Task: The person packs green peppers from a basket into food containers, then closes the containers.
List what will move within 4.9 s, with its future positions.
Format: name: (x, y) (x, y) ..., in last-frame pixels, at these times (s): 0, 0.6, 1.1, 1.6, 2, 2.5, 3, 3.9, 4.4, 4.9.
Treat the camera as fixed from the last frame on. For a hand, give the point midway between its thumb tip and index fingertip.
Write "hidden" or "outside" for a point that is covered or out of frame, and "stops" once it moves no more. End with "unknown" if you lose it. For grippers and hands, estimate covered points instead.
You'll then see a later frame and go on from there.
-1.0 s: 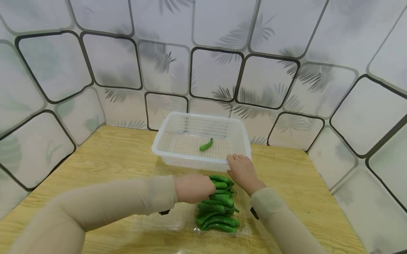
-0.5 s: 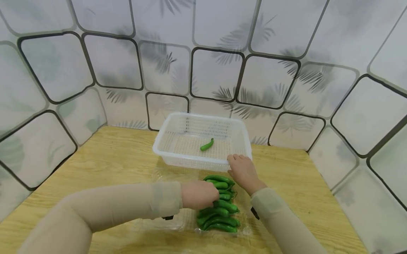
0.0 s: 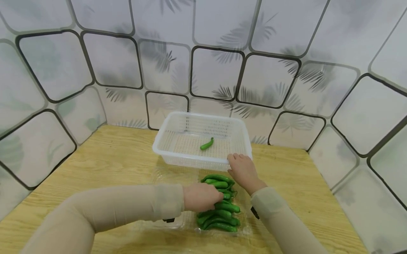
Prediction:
left hand: (215, 208) (214, 206) (213, 198) (211, 150) (205, 146) (207, 148) (205, 150) (200, 154) (202, 147) (202, 146)

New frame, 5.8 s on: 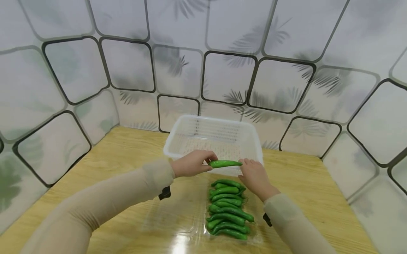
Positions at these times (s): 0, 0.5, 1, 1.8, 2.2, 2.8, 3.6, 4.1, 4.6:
light green pepper: (225, 164) (224, 183) (225, 201) (227, 220) (227, 226) (224, 231) (214, 230) stops
clear plastic clamshell container: (205, 207) (205, 207) (205, 207) (205, 207) (205, 207) (205, 207) (205, 207) (201, 205) (196, 214)
left hand: (215, 165) (215, 183) (215, 202) (216, 219) (216, 222) (215, 222) (151, 190) (155, 200) (144, 195)
right hand: (239, 172) (239, 172) (239, 172) (238, 170) (241, 172) (246, 190) (251, 187) (252, 185) (248, 190)

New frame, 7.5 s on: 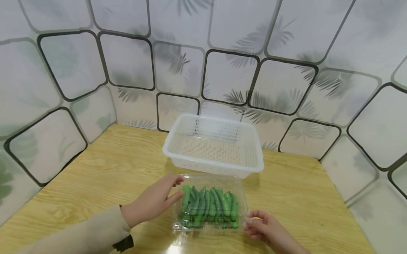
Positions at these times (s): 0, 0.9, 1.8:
left hand: (187, 191) (178, 220) (179, 218)

